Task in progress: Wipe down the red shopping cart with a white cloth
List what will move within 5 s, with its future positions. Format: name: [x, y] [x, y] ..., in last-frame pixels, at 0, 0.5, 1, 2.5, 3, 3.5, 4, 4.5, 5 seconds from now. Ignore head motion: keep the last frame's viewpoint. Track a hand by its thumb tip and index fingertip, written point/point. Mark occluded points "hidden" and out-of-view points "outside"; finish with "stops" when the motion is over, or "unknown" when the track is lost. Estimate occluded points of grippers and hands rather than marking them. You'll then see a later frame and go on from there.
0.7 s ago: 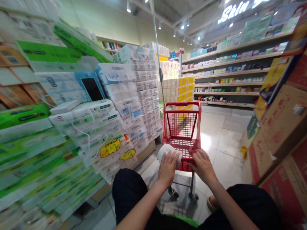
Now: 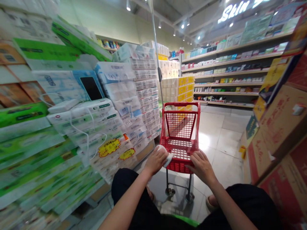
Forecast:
red shopping cart: [180, 137] [179, 136] [179, 137] [189, 136] [188, 137] [187, 135] stops
white cloth: [164, 155] [169, 158] [163, 161] [153, 149] [164, 151] [170, 152] [198, 137] [178, 155] [200, 137]
left hand: [168, 159]/[170, 155] [185, 161]/[185, 159] [175, 165]/[173, 168] [156, 156]/[158, 150] [182, 164]/[180, 149] [163, 149]/[163, 142] [177, 160]/[174, 152] [171, 160]/[172, 154] [167, 158]/[167, 149]
right hand: [188, 164]/[190, 161] [186, 161]/[184, 159] [185, 168]/[181, 158] [175, 156]/[173, 145] [177, 150]/[174, 140] [171, 154]/[167, 145] [198, 136]/[197, 136] [174, 154]/[174, 151] [194, 140]/[193, 135]

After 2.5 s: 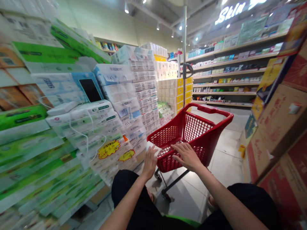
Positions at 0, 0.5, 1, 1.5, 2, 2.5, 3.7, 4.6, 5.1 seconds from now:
white cloth: [153, 149] [164, 152] [170, 152] [198, 138] [177, 155] [199, 137] [180, 144] [175, 150] [205, 135]
left hand: [156, 157]/[158, 151] [182, 164]/[179, 150] [163, 150]/[163, 143] [177, 161]/[173, 152] [171, 160]/[172, 154] [167, 158]/[167, 150] [167, 158]/[168, 147] [171, 162]/[171, 148] [173, 164]/[176, 148]
right hand: [175, 156]/[172, 146] [177, 150]/[173, 141] [171, 155]/[167, 146] [198, 136]/[196, 136] [174, 155]/[173, 151] [194, 140]/[192, 136] [184, 149]/[177, 142] [177, 150]/[174, 145] [208, 138]/[205, 131]

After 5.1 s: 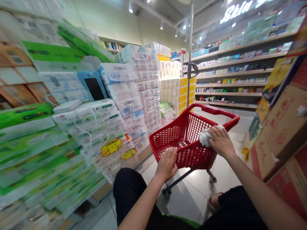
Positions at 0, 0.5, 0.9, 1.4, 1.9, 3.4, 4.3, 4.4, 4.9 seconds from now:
red shopping cart: [191, 137] [188, 137] [188, 136] [189, 137] [187, 135] [178, 138] [177, 139] [176, 140] [174, 141]
white cloth: [208, 136] [188, 147] [177, 158] [193, 146] [176, 161] [203, 160] [201, 170] [202, 169] [208, 152]
left hand: [175, 164]/[178, 148] [165, 160]/[167, 146] [170, 164]/[173, 148] [170, 167]/[166, 153] [169, 161]/[170, 152] [187, 172]/[189, 162] [192, 171]/[194, 159] [188, 164]/[188, 154] [181, 155]/[182, 141]
right hand: [211, 138]/[209, 131] [188, 146]/[185, 142] [181, 156]/[176, 150] [194, 146]/[191, 141] [176, 164]/[174, 159] [207, 159]/[204, 153] [204, 168]/[202, 164] [206, 166]/[203, 162] [211, 157]/[208, 149]

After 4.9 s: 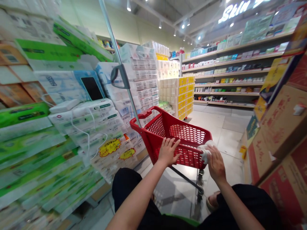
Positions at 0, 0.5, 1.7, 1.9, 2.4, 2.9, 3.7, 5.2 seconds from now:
red shopping cart: [172, 141] [170, 140] [170, 140] [169, 140] [170, 141] [170, 140] [169, 140] [181, 140]
white cloth: [206, 151] [190, 144] [181, 152] [180, 151] [178, 151] [150, 140] [183, 160] [176, 149]
left hand: [180, 155]/[180, 141] [179, 157]/[183, 141] [177, 150]/[180, 144] [174, 149]/[176, 146] [184, 150]/[185, 146] [154, 141]/[154, 136] [194, 165]/[191, 157] [185, 155]/[184, 150]
right hand: [209, 156]/[206, 148] [184, 154]/[182, 143] [190, 153]/[188, 148] [190, 153]/[188, 148] [190, 155]/[188, 148] [202, 160]/[203, 156] [193, 165]/[193, 161] [192, 169]/[193, 160]

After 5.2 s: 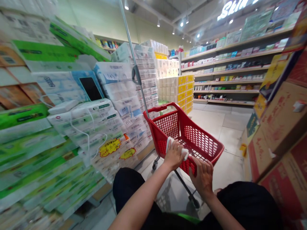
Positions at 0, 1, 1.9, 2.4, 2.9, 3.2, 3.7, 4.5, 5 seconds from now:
red shopping cart: [181, 139] [182, 139] [176, 138] [176, 138] [176, 139] [173, 141] [168, 141] [173, 143] [171, 144]
white cloth: [177, 148] [178, 161] [170, 161] [163, 152] [166, 149] [170, 159] [178, 162] [153, 141] [180, 155]
left hand: [185, 153]/[184, 148] [188, 167]/[185, 165] [173, 171]/[172, 162] [162, 155]/[166, 148] [168, 150]/[170, 148] [172, 163]/[174, 158] [180, 164]/[180, 157] [154, 142]/[155, 137] [186, 160]/[184, 152]
right hand: [192, 167]/[193, 159] [203, 159]/[199, 161] [196, 162]/[194, 164] [193, 162]/[193, 165] [199, 161]/[200, 164] [203, 160]/[201, 161] [192, 160]/[192, 164] [210, 159]/[207, 160] [206, 160]/[202, 162]

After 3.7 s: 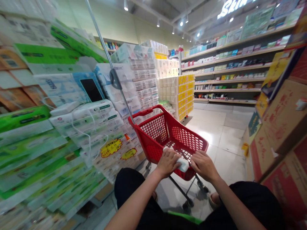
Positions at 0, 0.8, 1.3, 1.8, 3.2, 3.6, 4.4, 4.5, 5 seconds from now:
red shopping cart: [169, 141] [174, 143] [172, 144] [172, 143] [178, 139] [175, 139] stops
white cloth: [179, 162] [154, 141] [181, 155] [148, 136] [174, 161] [157, 152] [160, 160] [157, 159] [152, 154]
left hand: [181, 164]/[181, 157] [154, 143]/[156, 138] [187, 160]/[185, 152] [149, 142]/[153, 134] [176, 164]/[179, 155] [167, 161]/[169, 157] [170, 170]/[175, 159] [164, 167]/[168, 157] [155, 159]/[153, 151]
right hand: [193, 160]/[193, 164] [211, 159]/[208, 160] [207, 160]/[203, 162] [205, 161]/[202, 161] [208, 160]/[204, 155] [200, 163]/[194, 161] [186, 165]/[183, 163] [187, 165]/[184, 164] [192, 163]/[190, 163]

